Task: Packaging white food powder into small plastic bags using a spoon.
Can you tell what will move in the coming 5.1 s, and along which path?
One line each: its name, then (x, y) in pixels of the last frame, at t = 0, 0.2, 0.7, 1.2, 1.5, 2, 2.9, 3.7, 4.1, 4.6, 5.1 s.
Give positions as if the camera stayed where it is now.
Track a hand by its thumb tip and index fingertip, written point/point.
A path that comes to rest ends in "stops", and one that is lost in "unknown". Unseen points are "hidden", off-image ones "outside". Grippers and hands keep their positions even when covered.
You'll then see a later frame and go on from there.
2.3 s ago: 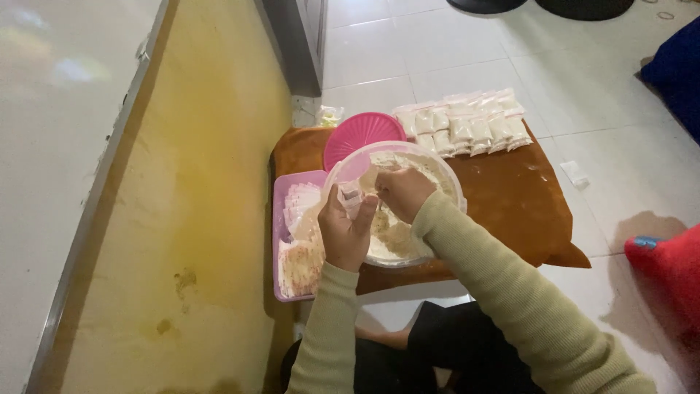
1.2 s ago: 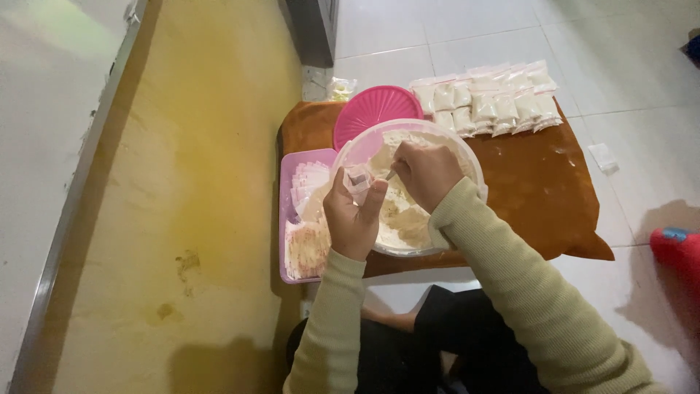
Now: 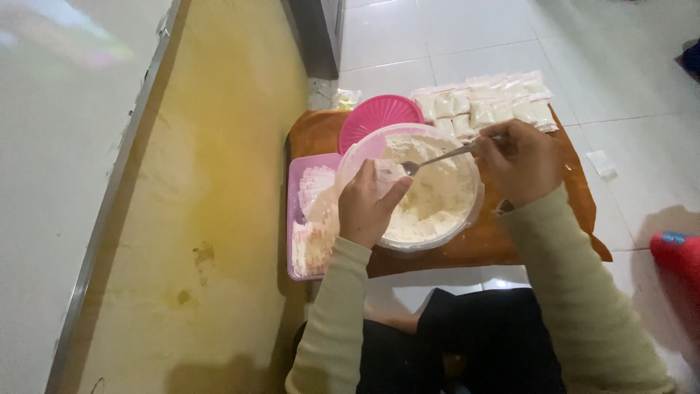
long metal spoon: (451, 154) (471, 162) (493, 163) (485, 166) (463, 184) (457, 184) (447, 165) (417, 165) (406, 165) (406, 159) (493, 154)
small clear zip bag: (386, 177) (394, 181) (406, 188) (407, 191) (402, 192) (400, 190) (371, 178) (389, 184) (381, 180) (377, 178) (388, 183)
left hand: (411, 178)/(385, 182) (414, 181)/(390, 184) (425, 194)/(397, 200) (424, 200)/(401, 195) (429, 201)/(407, 187) (422, 193)/(396, 171) (404, 177)/(374, 169) (423, 200)/(379, 166) (407, 185)/(383, 172) (407, 185)/(379, 169) (412, 189)/(388, 173)
right hand: (478, 138)/(483, 133) (508, 156)/(513, 147) (530, 158)/(534, 154) (525, 159)/(532, 154) (500, 178)/(509, 174) (492, 179)/(503, 182) (473, 159)/(474, 143) (409, 174)/(400, 171) (408, 166)/(409, 162) (421, 153)/(419, 146) (536, 139)/(536, 135)

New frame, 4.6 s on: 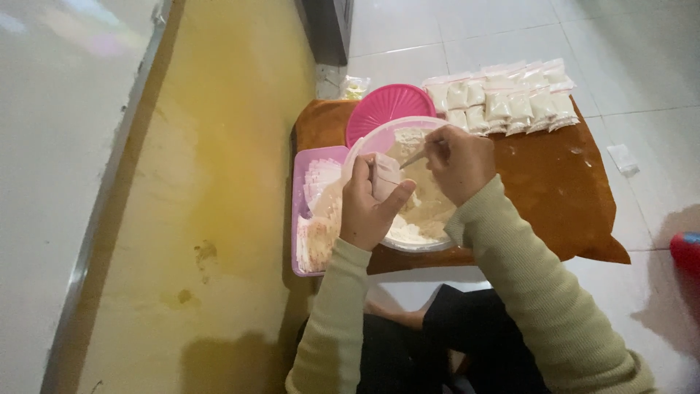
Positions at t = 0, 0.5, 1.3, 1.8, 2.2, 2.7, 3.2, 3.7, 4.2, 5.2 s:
long metal spoon: (416, 156) (509, 153) (499, 158) (457, 187) (492, 158) (422, 167) (419, 172) (411, 178) (412, 171) (519, 137)
small clear zip bag: (385, 177) (397, 182) (416, 191) (407, 187) (404, 181) (397, 179) (397, 179) (393, 175) (393, 176) (412, 188)
left hand: (417, 185)/(387, 167) (421, 189)/(397, 171) (439, 202)/(409, 176) (434, 194)/(406, 170) (429, 188)/(398, 168) (428, 183)/(391, 165) (429, 192)/(392, 163) (419, 184)/(395, 163) (417, 180)/(396, 165) (436, 196)/(405, 173)
right hand: (432, 150)/(430, 142) (557, 138)/(557, 134) (548, 139)/(549, 132) (478, 193)/(482, 188) (551, 147)/(556, 177) (429, 155)/(433, 154) (429, 162)/(431, 166) (422, 176)/(421, 172) (425, 164)/(425, 161) (592, 106)/(594, 102)

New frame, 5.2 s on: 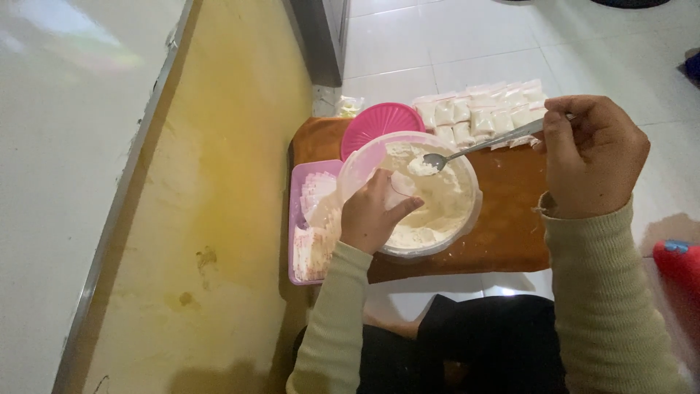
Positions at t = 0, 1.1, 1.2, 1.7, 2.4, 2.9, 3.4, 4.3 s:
long metal spoon: (492, 141) (446, 170) (461, 154) (404, 169) hidden hidden (394, 175) (384, 182)
small clear zip bag: (398, 192) (391, 183) (387, 180) (388, 182) (386, 182) (380, 180) (372, 177) (369, 176)
left hand: (420, 199)/(392, 178) (410, 189)/(390, 179) (405, 185)/(382, 168) (410, 191)/(385, 178) (409, 187)/(388, 177) (400, 186)/(385, 175) (394, 180)/(381, 173) (387, 179)/(384, 180)
right hand: (554, 112)/(556, 108) (479, 173)/(489, 180) (502, 145)/(517, 167) (406, 165)/(413, 162) (396, 188)/(406, 190) (406, 180)/(398, 179) (410, 165)/(405, 161) (397, 181)/(394, 179)

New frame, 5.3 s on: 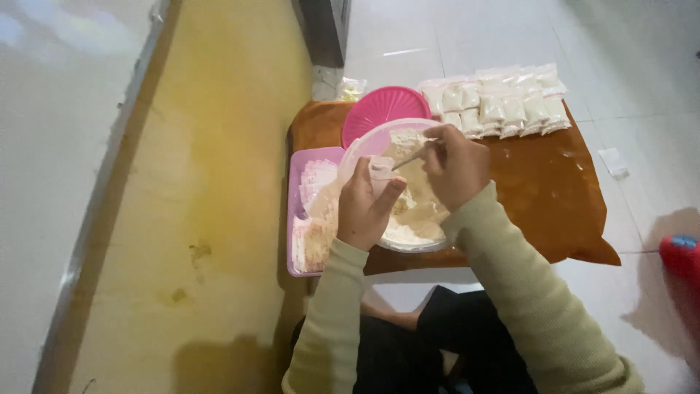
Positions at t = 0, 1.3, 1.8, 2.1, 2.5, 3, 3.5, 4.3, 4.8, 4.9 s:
long metal spoon: (409, 159) (458, 192) (468, 167) (411, 169) (399, 176) (400, 173) (414, 172) (440, 171) (534, 161) (533, 161)
small clear zip bag: (380, 175) (406, 187) (396, 178) (382, 174) (377, 174) (381, 177) (397, 185) (398, 188) (406, 191) (408, 192)
left hand: (406, 179)/(387, 170) (430, 192)/(406, 192) (421, 187)/(394, 179) (405, 184)/(394, 174) (401, 184)/(394, 175) (402, 187)/(391, 182) (416, 197)/(391, 176) (431, 202)/(401, 179) (433, 204)/(404, 182) (434, 207)/(403, 178)
right hand: (429, 149)/(426, 138) (494, 206)/(496, 201) (495, 161)/(495, 159) (414, 162)/(416, 164) (411, 175)/(409, 176) (414, 171)/(412, 168) (415, 166)/(415, 167) (469, 159)/(466, 157) (590, 155)/(590, 148) (590, 151)/(592, 143)

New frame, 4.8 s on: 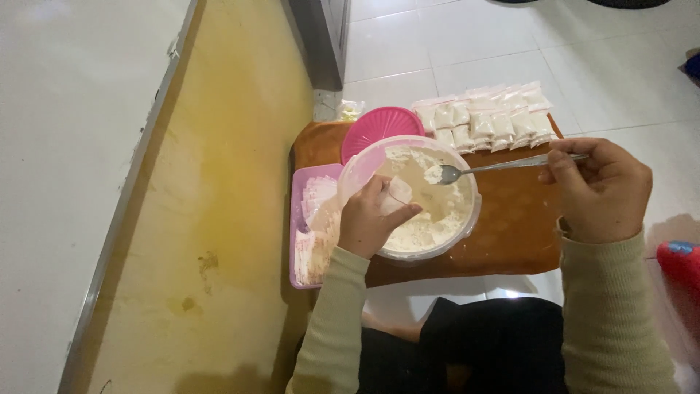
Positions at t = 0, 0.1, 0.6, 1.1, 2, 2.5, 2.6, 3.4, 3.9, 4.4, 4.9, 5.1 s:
long metal spoon: (509, 164) (507, 164) (452, 192) (444, 194) (406, 179) (412, 182) (411, 182) (413, 185) (412, 183) (410, 185) stops
small clear zip bag: (395, 197) (397, 198) (398, 198) (398, 192) (388, 195) (392, 196) (393, 196) (393, 196) (391, 193) (390, 192) (385, 187) (375, 175)
left hand: (419, 207)/(393, 188) (421, 211)/(392, 185) (424, 210)/(399, 187) (422, 200)/(400, 186) (416, 199)/(389, 190) (424, 209)/(391, 188) (423, 205)/(391, 188) (416, 197)/(397, 191) (412, 197)/(398, 195) (413, 198)/(395, 187) (396, 190)/(391, 181) (386, 183)/(386, 169)
right hand: (557, 157)/(556, 150) (556, 153)/(556, 146) (483, 193)/(489, 188) (476, 203)/(471, 200) (419, 168)/(415, 169) (423, 173)/(421, 173) stops

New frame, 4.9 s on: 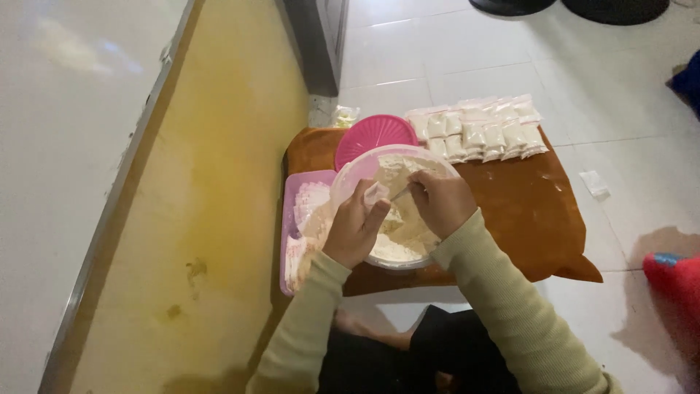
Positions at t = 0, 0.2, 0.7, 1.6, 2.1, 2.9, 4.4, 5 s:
long metal spoon: (400, 194) (397, 195) (391, 198) (383, 198) (386, 194) (390, 188) (431, 181) (461, 157)
small clear zip bag: (374, 198) (363, 187) (358, 178) (354, 174) (357, 176) (356, 176) (386, 195) (373, 185)
left hand: (384, 202)/(381, 192) (373, 196)/(375, 180) (374, 181)/(366, 175) (370, 178)/(359, 162) (375, 182)/(358, 163) (376, 181)/(363, 167) (409, 210)/(383, 181) (388, 189)/(372, 167)
right hand: (416, 185)/(414, 182) (414, 185)/(413, 184) (405, 191)/(407, 189) (397, 195)/(389, 193) (393, 194)/(388, 191) (401, 187)/(402, 182) (462, 172)/(465, 161) (499, 155)/(505, 148)

